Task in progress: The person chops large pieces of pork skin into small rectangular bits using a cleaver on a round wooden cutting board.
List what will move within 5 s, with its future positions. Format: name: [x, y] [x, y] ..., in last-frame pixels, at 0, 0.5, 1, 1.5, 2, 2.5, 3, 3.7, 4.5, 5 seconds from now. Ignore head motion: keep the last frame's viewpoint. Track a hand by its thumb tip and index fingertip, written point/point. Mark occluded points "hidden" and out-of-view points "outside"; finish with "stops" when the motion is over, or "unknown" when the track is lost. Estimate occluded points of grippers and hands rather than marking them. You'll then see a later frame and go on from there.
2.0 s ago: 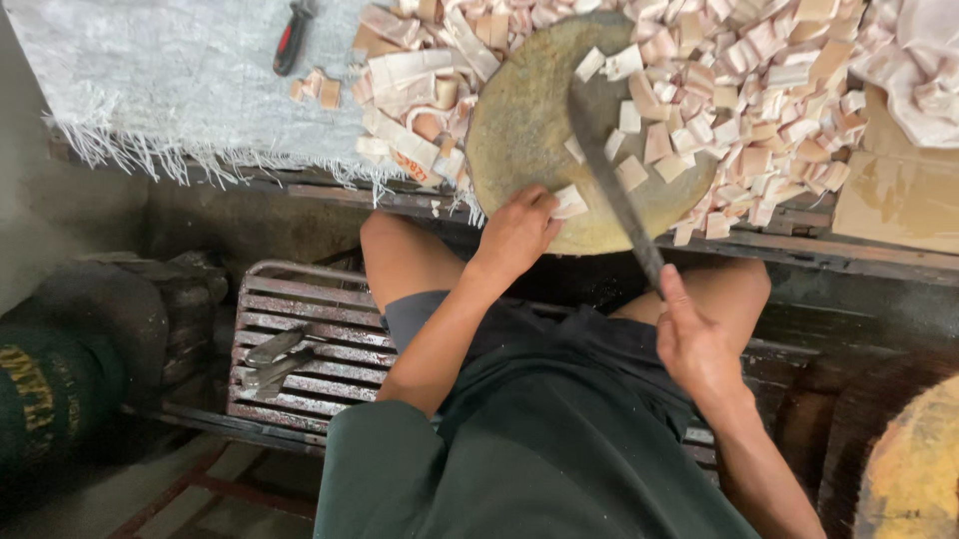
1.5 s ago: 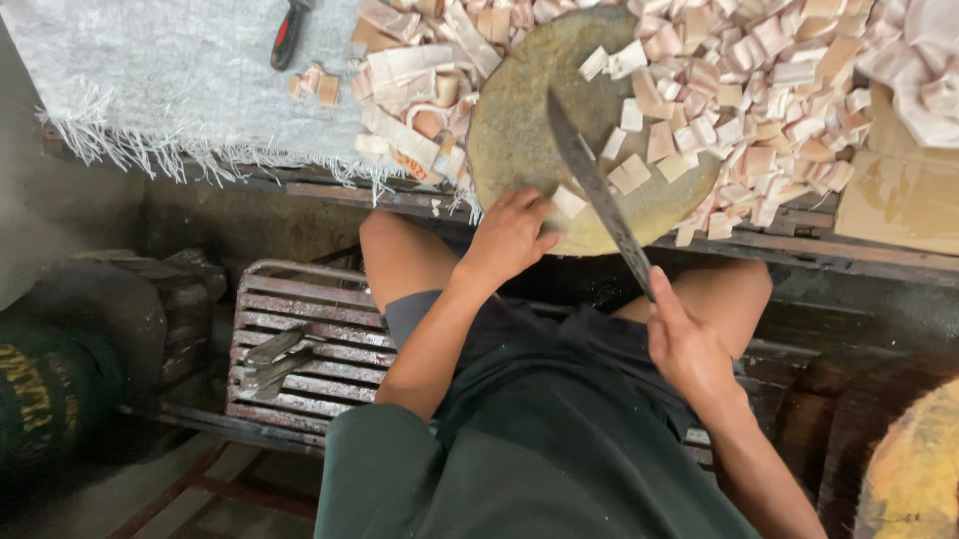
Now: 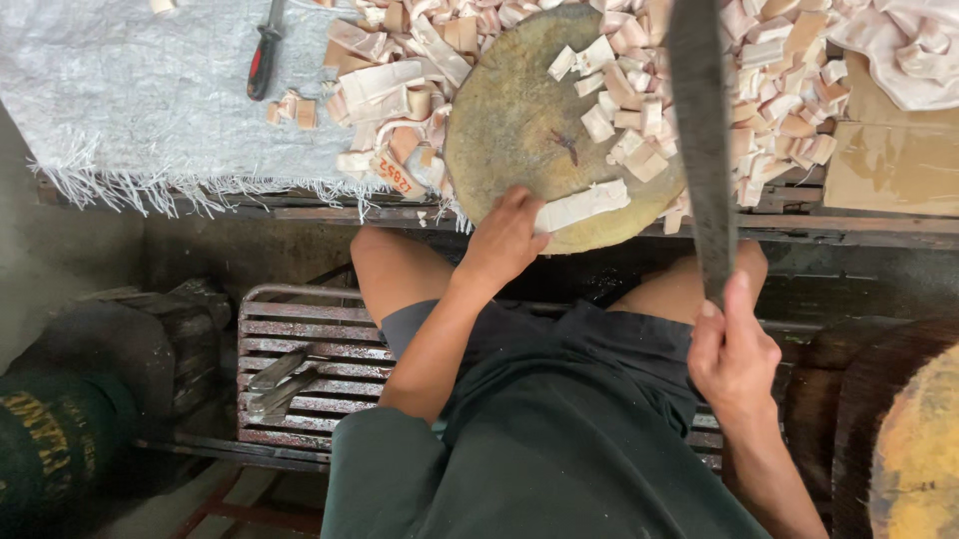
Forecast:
long steel cleaver: [707, 157] [703, 157] [667, 159] [598, 190] [560, 248] [652, 119] [643, 179] [653, 164] [575, 215] [571, 238]
long pale pork skin strip: [580, 205] [572, 208] [561, 206] [557, 211] [547, 219] hidden hidden hidden hidden hidden
pork skin strip with red stamp: [396, 175] [396, 175] [396, 175] [396, 175] [389, 179] [388, 158] [589, 217] [566, 211] [557, 221] [557, 212]
left hand: [544, 237]/[540, 206] [545, 237]/[541, 217] [547, 233]/[538, 218] [553, 237]/[538, 218] [417, 191]/[391, 176] [397, 178]/[392, 170] [565, 231]/[556, 203] [553, 233]/[546, 210] [554, 245]/[546, 220] [379, 171]/[358, 134]
right hand: [703, 310]/[729, 273] [693, 315]/[714, 275] [673, 311]/[690, 272] [649, 319]/[658, 279] [654, 342]/[646, 300] [697, 239]/[703, 197] [680, 305]/[696, 260] [685, 318]/[704, 275] [645, 326]/[645, 282] [662, 329]/[652, 289]

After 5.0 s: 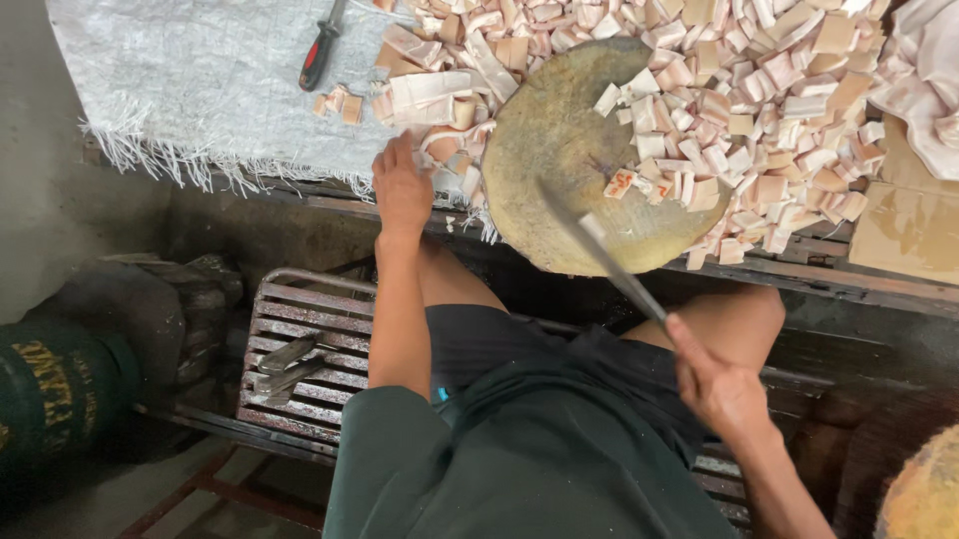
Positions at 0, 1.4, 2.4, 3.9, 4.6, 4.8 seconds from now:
long steel cleaver: [602, 255] [680, 210] [610, 248] [743, 193] [617, 226] [655, 200]
narrow white pork skin strip: [408, 147] [611, 229] [578, 236] hidden hidden hidden
wide pale pork skin strip: [430, 88] [430, 88] [430, 88] [609, 236] [593, 234] [590, 233]
left hand: [422, 170]/[408, 134] [585, 250]/[582, 228] [463, 157]/[450, 114] [571, 270]/[578, 244] [559, 259]/[572, 244] [558, 258]/[572, 244]
right hand: [685, 353]/[679, 312] [703, 354]/[724, 310] [681, 368]/[684, 324] [723, 354]/[755, 324] [674, 347]/[681, 301] [698, 352]/[713, 307]

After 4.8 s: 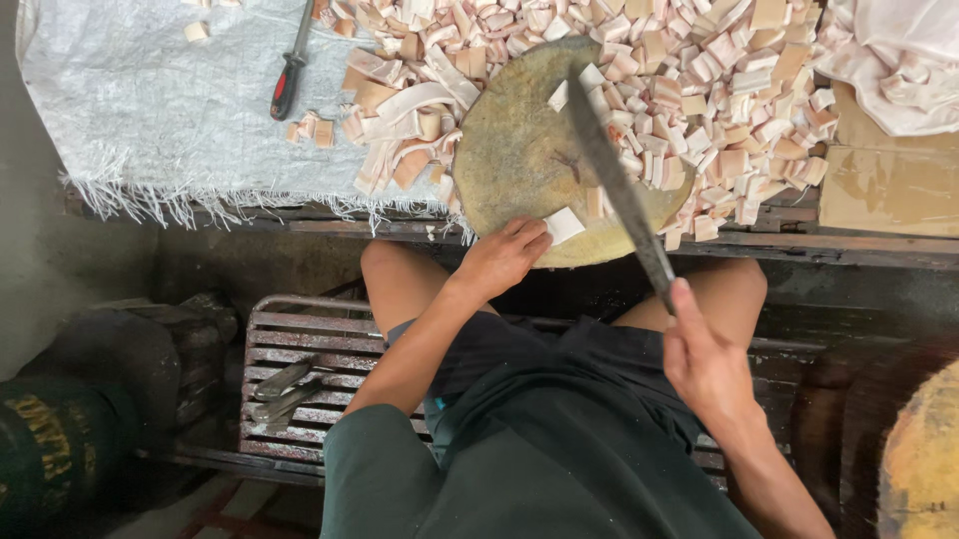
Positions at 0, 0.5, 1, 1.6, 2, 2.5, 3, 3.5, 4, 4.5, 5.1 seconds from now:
long steel cleaver: [617, 187] [603, 203] [612, 168] [599, 152] [632, 163] [689, 169] [659, 170] [650, 173] [623, 188] [566, 245] [597, 109]
curved white pork skin strip: [415, 102] [415, 102] [415, 102] [422, 102] [532, 151] [568, 230] [562, 230] [555, 233] [546, 238] [528, 240] hidden
pale pink pork skin strip: hidden hidden hidden hidden [391, 134] [391, 134] [391, 134] [391, 134] [391, 134] [391, 134] [397, 108]
left hand: [532, 254]/[544, 238] [525, 247]/[531, 234] [398, 153]/[383, 105] [411, 120]/[401, 99] [500, 180]/[496, 162] [537, 245]/[539, 231] [535, 240]/[533, 228] [541, 238]/[533, 226] [538, 245]/[524, 231] [413, 192]/[411, 162] [393, 126]/[381, 109]
right hand: [675, 332]/[683, 285] [659, 331]/[664, 287] [670, 271]/[665, 234] [664, 253]/[659, 212] [669, 289]/[681, 246] [695, 334]/[719, 295] [675, 333]/[694, 292] [664, 338]/[680, 295] [650, 342]/[662, 301] [647, 356]/[641, 312] [660, 217]/[658, 176]

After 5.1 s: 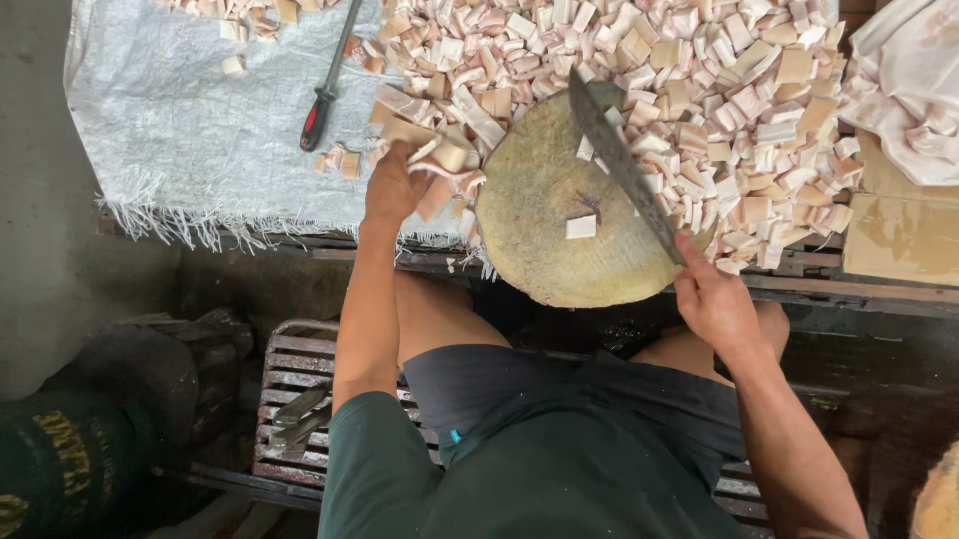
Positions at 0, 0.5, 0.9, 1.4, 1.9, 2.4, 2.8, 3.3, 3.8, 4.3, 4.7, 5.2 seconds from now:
long steel cleaver: [623, 168] [610, 235] [621, 241] [612, 274] [617, 265] [619, 260] [589, 276] [763, 197] [724, 218] [639, 209] [636, 197] [643, 203]
pale pink pork skin strip: [424, 153] [420, 156] [587, 275] [574, 285] [576, 276] [575, 271] [565, 278] hidden hidden hidden hidden hidden
bunch of chopped pork skin bits: hidden hidden [649, 192] [649, 192] [649, 192] [649, 192] [649, 192] [655, 157] outside outside hidden hidden
left hand: [419, 170]/[409, 153] [425, 176]/[402, 148] [571, 303]/[565, 269] [557, 309]/[549, 284] [562, 298]/[555, 278] [568, 294]/[559, 272] [568, 302]/[550, 273] [685, 238]/[661, 153] [643, 17]/outside [500, 52]/[518, 32] [417, 117]/[432, 98] [475, 97]/[466, 80]
right hand: [684, 276]/[682, 236] [684, 333]/[673, 290] [674, 347]/[678, 305] [677, 390]/[677, 342] [677, 385]/[680, 336] [672, 387]/[680, 338] [661, 388]/[659, 338] [728, 339]/[767, 296] [712, 338]/[739, 299] [714, 317]/[714, 278] [662, 294]/[681, 261] [662, 299]/[674, 256]

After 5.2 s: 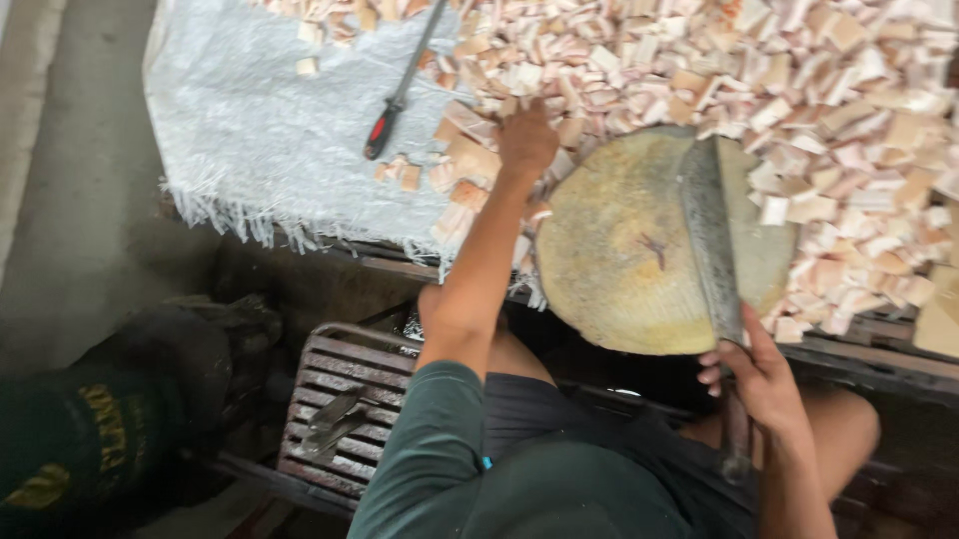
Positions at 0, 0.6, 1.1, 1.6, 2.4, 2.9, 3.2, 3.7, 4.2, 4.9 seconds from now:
long steel cleaver: [713, 252] [746, 276] [802, 301] [798, 303] [661, 323] [662, 338] [727, 275] [759, 284] [710, 306] [691, 310]
slender pinkish pork skin strip: [536, 138] [654, 298] [665, 312] [666, 304] [671, 306] [683, 297] hidden hidden hidden hidden
thin pink pork skin strip: hidden hidden [544, 134] [544, 134] [544, 134] [544, 134] [543, 115] [661, 252] [670, 324] [651, 325]
left hand: [548, 126]/[541, 108] [637, 317]/[626, 282] [631, 329]/[634, 307] [631, 324]/[632, 310] [628, 329]/[624, 316] [559, 155]/[558, 142] [538, 122]/[534, 112] [632, 243]/[639, 230] [637, 337]/[639, 315] [635, 338]/[630, 317]
right hand: [725, 353]/[740, 309] [756, 409]/[786, 363] [789, 460]/[825, 433] [810, 467]/[848, 433] [721, 454]/[724, 406] [745, 456]/[741, 408] [762, 400]/[776, 357] [775, 430]/[805, 385] [757, 467]/[783, 430] [744, 459]/[753, 409]

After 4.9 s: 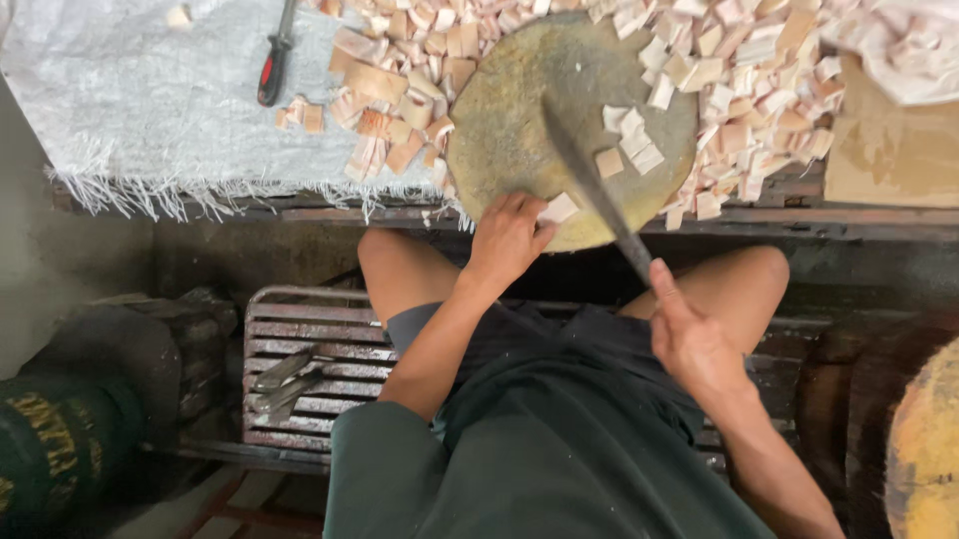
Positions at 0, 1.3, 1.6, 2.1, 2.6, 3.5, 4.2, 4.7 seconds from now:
long steel cleaver: [595, 190] [629, 151] [628, 149] [654, 158] [636, 178] [580, 203] [588, 174] [602, 151]
tan pork skin strip: [376, 82] [393, 105] [407, 93] [583, 201] [572, 203] [557, 210] [540, 209] [540, 209]
left hand: [551, 232]/[542, 212] [382, 122]/[374, 96] [398, 103]/[388, 76] [570, 219]/[559, 190] [557, 229]/[548, 206] [554, 229]/[541, 206] [479, 174]/[472, 146] [386, 89]/[377, 45]
right hand: [661, 322]/[660, 270] [675, 255]/[679, 212] [670, 257]/[677, 215] [684, 296]/[706, 252] [681, 308]/[693, 261] [646, 321]/[643, 272] [641, 293]/[647, 247] [631, 250]/[647, 213]

